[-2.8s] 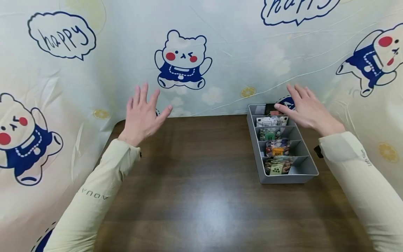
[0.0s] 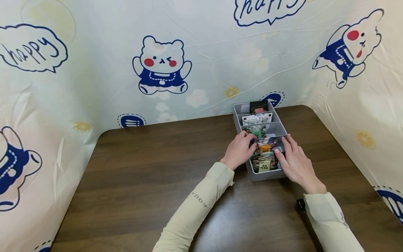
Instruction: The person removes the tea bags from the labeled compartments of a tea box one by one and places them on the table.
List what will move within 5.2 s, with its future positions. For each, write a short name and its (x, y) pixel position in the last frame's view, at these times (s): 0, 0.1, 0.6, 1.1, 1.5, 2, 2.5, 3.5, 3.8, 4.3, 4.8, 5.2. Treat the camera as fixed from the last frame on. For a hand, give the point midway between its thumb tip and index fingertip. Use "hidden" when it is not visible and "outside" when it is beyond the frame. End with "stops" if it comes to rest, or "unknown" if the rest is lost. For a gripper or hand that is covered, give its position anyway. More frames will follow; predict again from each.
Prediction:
dark tea bag with orange label: (266, 142) (266, 142) (266, 143) (266, 143) (265, 143) (261, 140) (259, 137) (231, 128) (213, 124) (194, 125) (188, 128) (186, 132)
left hand: (250, 142) (251, 142) (251, 143) (250, 143) (247, 142) (244, 140) (244, 137) (216, 126) (197, 121) (177, 119) (172, 122) (171, 125)

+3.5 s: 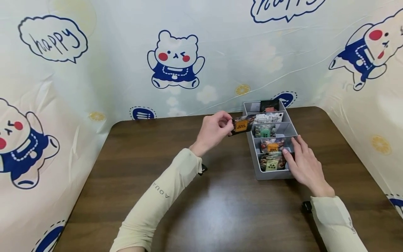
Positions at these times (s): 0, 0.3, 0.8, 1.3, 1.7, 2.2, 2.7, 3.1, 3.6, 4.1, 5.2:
dark tea bag with orange label: (241, 125) (224, 120) (205, 120) (198, 124) (196, 127) (195, 129) (196, 129) (199, 129) (201, 129) (203, 129) (205, 131)
left hand: (226, 123) (208, 117) (188, 114) (182, 117) (181, 120) (180, 121) (181, 123) (187, 126) (189, 127) (191, 128) (197, 122)

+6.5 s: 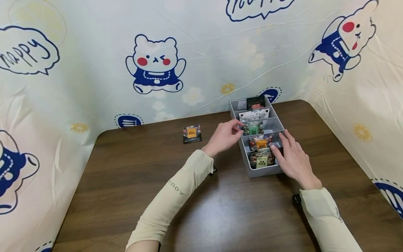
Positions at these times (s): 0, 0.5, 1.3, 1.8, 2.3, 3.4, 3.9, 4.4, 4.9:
dark tea bag with orange label: (261, 143) (261, 143) (263, 143) (266, 144) (265, 144) (263, 143) (261, 141) (259, 137) (255, 132)
left hand: (238, 129) (249, 141) (249, 140) (251, 142) (252, 143) (250, 143) (249, 139) (246, 133) (240, 128)

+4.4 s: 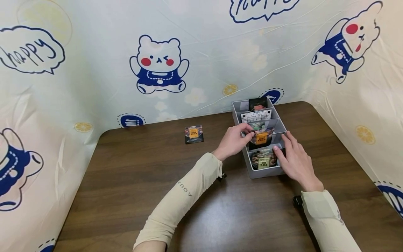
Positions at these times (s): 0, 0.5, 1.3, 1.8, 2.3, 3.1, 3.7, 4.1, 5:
dark tea bag with orange label: (261, 138) (257, 132) (236, 124) (220, 118) (217, 118) (222, 128) stops
left hand: (249, 133) (243, 129) (222, 117) (206, 109) (202, 112) (207, 121) (208, 121) (208, 123) (214, 117)

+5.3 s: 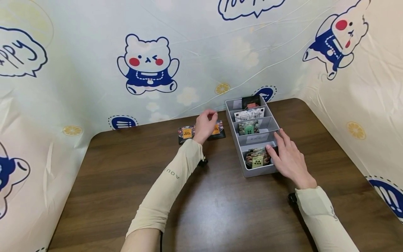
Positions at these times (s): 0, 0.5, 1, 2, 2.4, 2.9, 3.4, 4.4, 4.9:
dark tea bag with green label: (249, 128) (249, 128) (249, 128) (252, 128) (252, 129) (253, 129) (253, 128) (250, 123) (240, 115)
left hand: (211, 113) (225, 115) (239, 126) (239, 125) (239, 125) (240, 130) (239, 130) (236, 121) (225, 113)

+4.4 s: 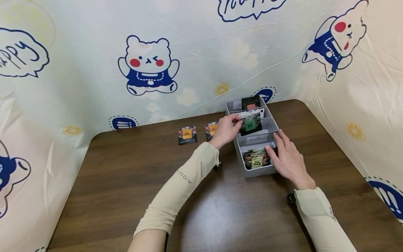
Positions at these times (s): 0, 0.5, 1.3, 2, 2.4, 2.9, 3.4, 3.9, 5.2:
dark tea bag with green label: (250, 124) (239, 116) (194, 124) (162, 136) (163, 140) stops
left hand: (236, 121) (225, 113) (181, 117) (148, 128) (149, 133) (151, 133) (151, 132) (150, 133) (224, 121)

